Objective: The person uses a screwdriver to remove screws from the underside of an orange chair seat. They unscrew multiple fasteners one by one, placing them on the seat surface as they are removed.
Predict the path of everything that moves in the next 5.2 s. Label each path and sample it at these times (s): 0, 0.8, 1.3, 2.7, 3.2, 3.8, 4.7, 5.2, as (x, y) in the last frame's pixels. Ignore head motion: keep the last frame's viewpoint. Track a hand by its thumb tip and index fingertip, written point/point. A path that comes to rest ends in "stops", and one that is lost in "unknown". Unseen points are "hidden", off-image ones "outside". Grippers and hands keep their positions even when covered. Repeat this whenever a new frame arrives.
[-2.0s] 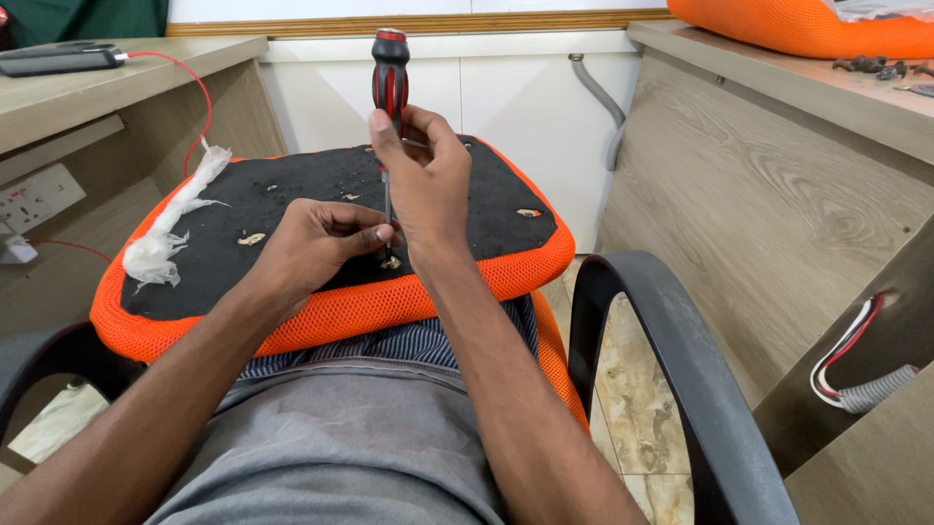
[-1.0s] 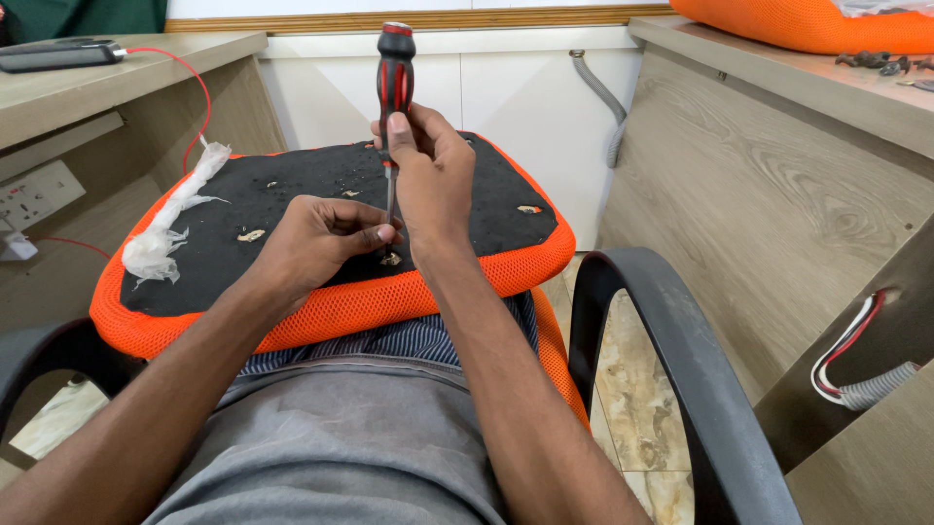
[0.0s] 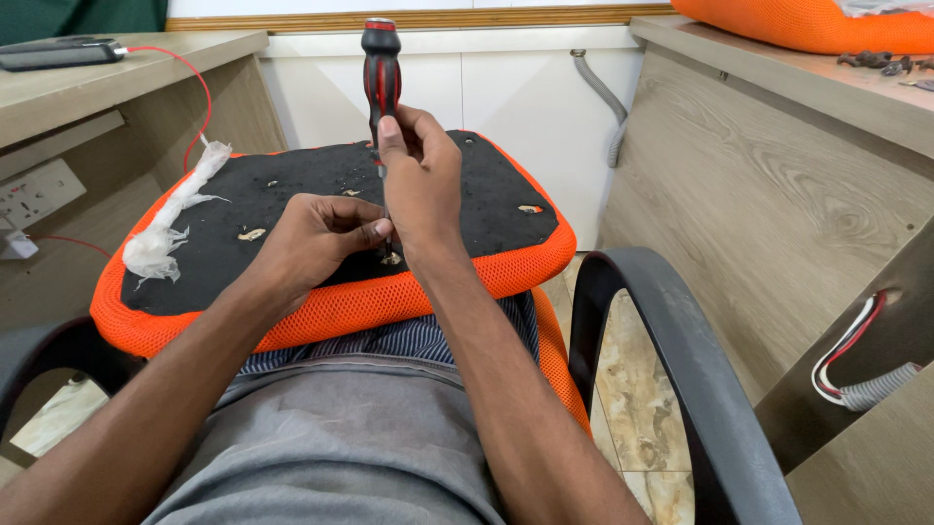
red and black screwdriver: (382, 108) (381, 105) (391, 106) (392, 105) (387, 104) (384, 101) (406, 109) (407, 107)
right hand: (386, 117)/(377, 112) (385, 112)/(385, 105) (403, 106)/(386, 104) (378, 120)/(381, 114) (388, 113)/(385, 110) (386, 109)/(375, 104) (387, 118)/(410, 119) (392, 116)/(400, 113)

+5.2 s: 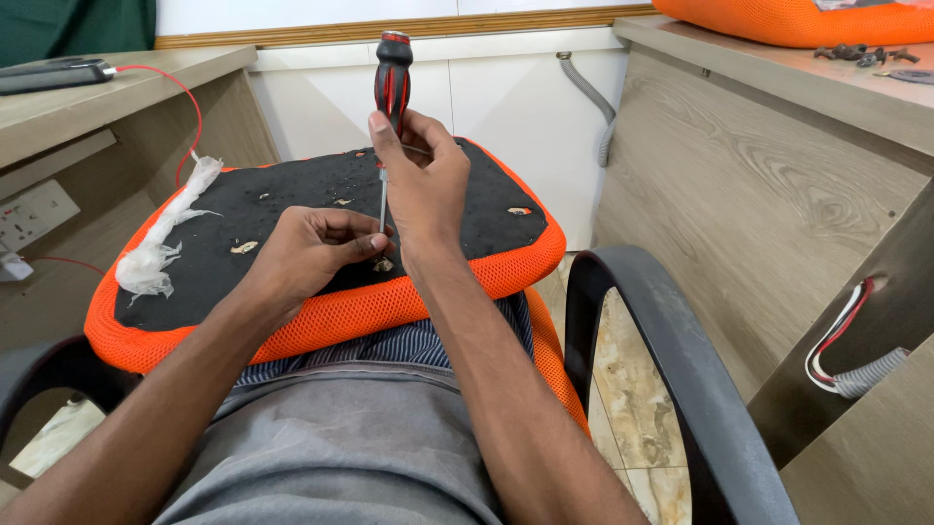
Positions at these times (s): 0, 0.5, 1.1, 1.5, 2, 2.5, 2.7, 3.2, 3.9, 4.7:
red and black screwdriver: (391, 114) (382, 114) (378, 116) (378, 114) (370, 113) (366, 113) (367, 112) (378, 113) (373, 114) (361, 106)
right hand: (376, 124)/(385, 120) (371, 128)/(380, 119) (385, 119)/(370, 118) (377, 128)/(372, 129) (364, 130)/(367, 126) (370, 122)/(361, 115) (354, 138)/(367, 125) (374, 124)/(376, 118) (360, 126)/(366, 127) (362, 106)/(348, 112)

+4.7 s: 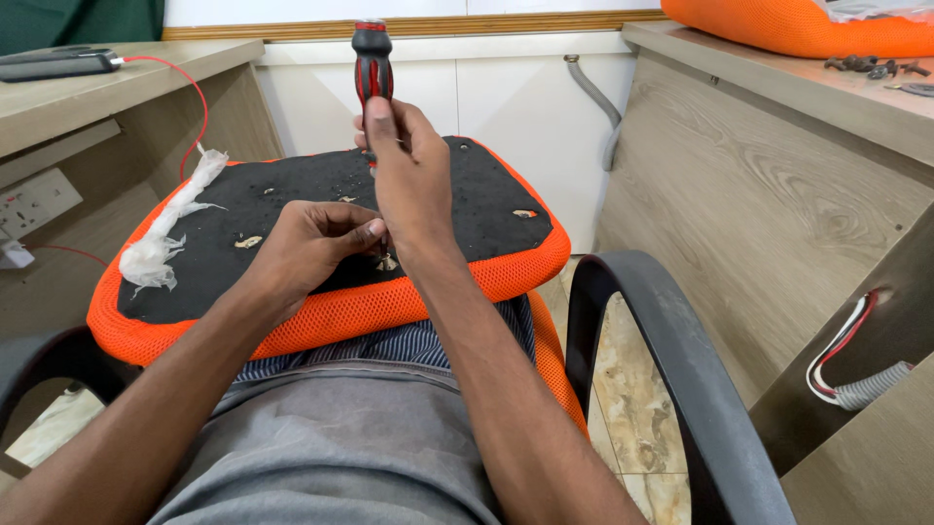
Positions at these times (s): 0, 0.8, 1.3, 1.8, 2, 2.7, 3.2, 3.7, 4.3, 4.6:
right hand: (375, 105)/(360, 110) (380, 110)/(376, 106) (357, 121)/(363, 116) (363, 125)/(366, 117) (380, 116)/(369, 112) (383, 126)/(367, 109) (375, 125)/(374, 109) (362, 125)/(372, 118) (372, 138)/(372, 115) (354, 138)/(366, 117)

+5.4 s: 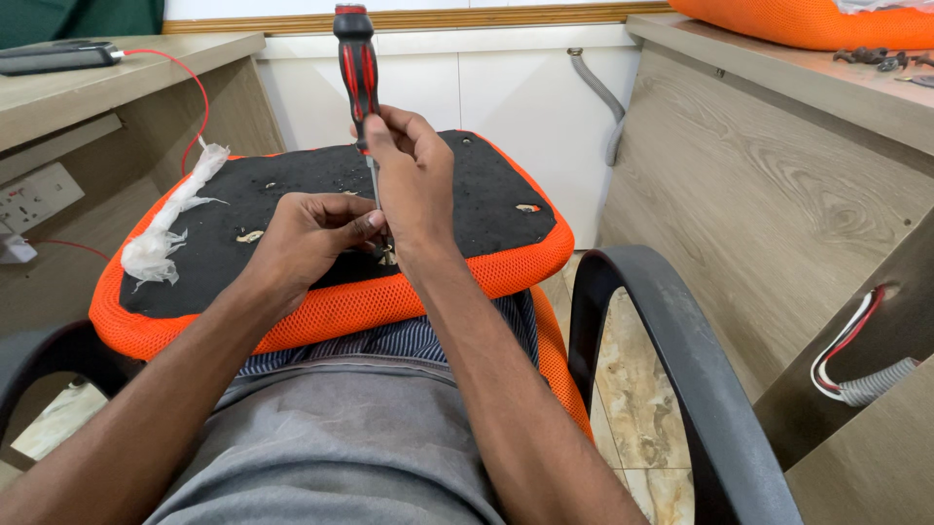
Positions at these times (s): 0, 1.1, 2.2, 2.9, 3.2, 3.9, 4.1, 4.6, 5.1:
right hand: (373, 123)/(366, 113) (364, 124)/(358, 114) (357, 133)/(359, 126) (370, 120)/(358, 110) (369, 123)/(364, 112) (352, 133)/(362, 124) (375, 124)/(363, 117) (366, 122)/(364, 122) (357, 125)/(362, 120)

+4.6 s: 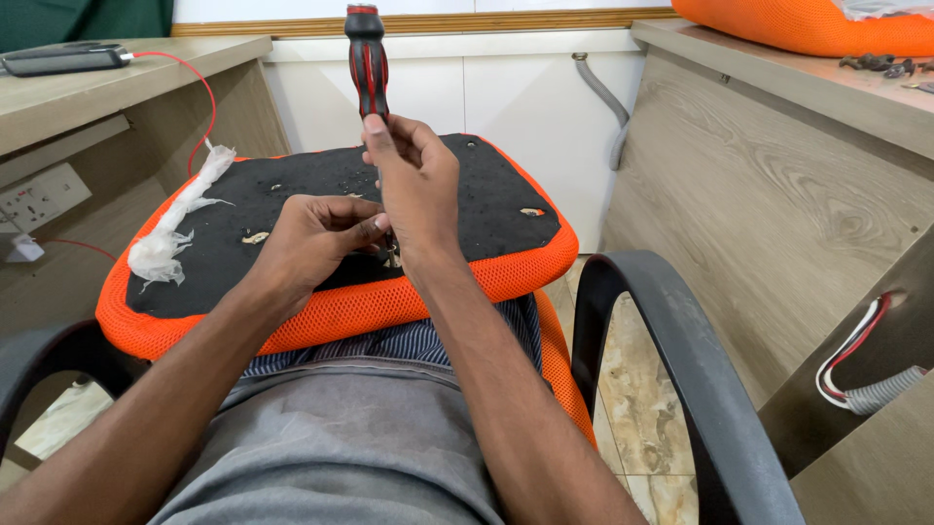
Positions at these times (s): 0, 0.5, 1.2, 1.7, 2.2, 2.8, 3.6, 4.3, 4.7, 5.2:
right hand: (374, 127)/(372, 127) (365, 130)/(369, 125) (399, 121)/(380, 118) (366, 121)/(366, 123) (368, 133)/(373, 130) (388, 121)/(374, 115) (379, 128)/(377, 121) (375, 119)/(373, 122) (384, 117)/(375, 122) (374, 123)/(378, 124)

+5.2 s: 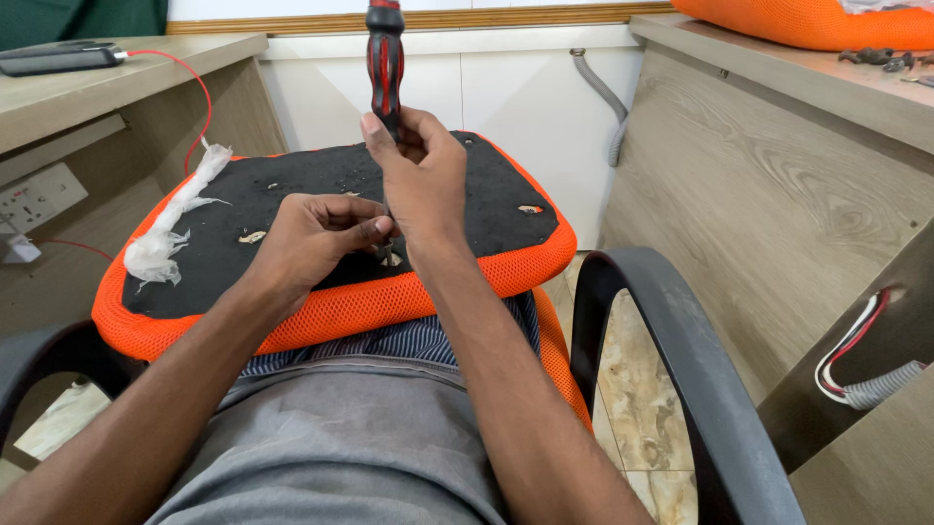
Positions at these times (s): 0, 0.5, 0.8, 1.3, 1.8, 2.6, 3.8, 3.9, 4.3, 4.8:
red and black screwdriver: (385, 95) (396, 99) (380, 98) (366, 99) (373, 97) (366, 94) (375, 99) (375, 99) (373, 100) (382, 98)
right hand: (370, 120)/(375, 121) (386, 124)/(386, 118) (369, 116)/(370, 113) (358, 135)/(366, 121) (358, 127)/(361, 122) (358, 119)/(364, 112) (379, 123)/(369, 111) (376, 123)/(368, 116) (372, 116)/(369, 115) (366, 117)/(365, 124)

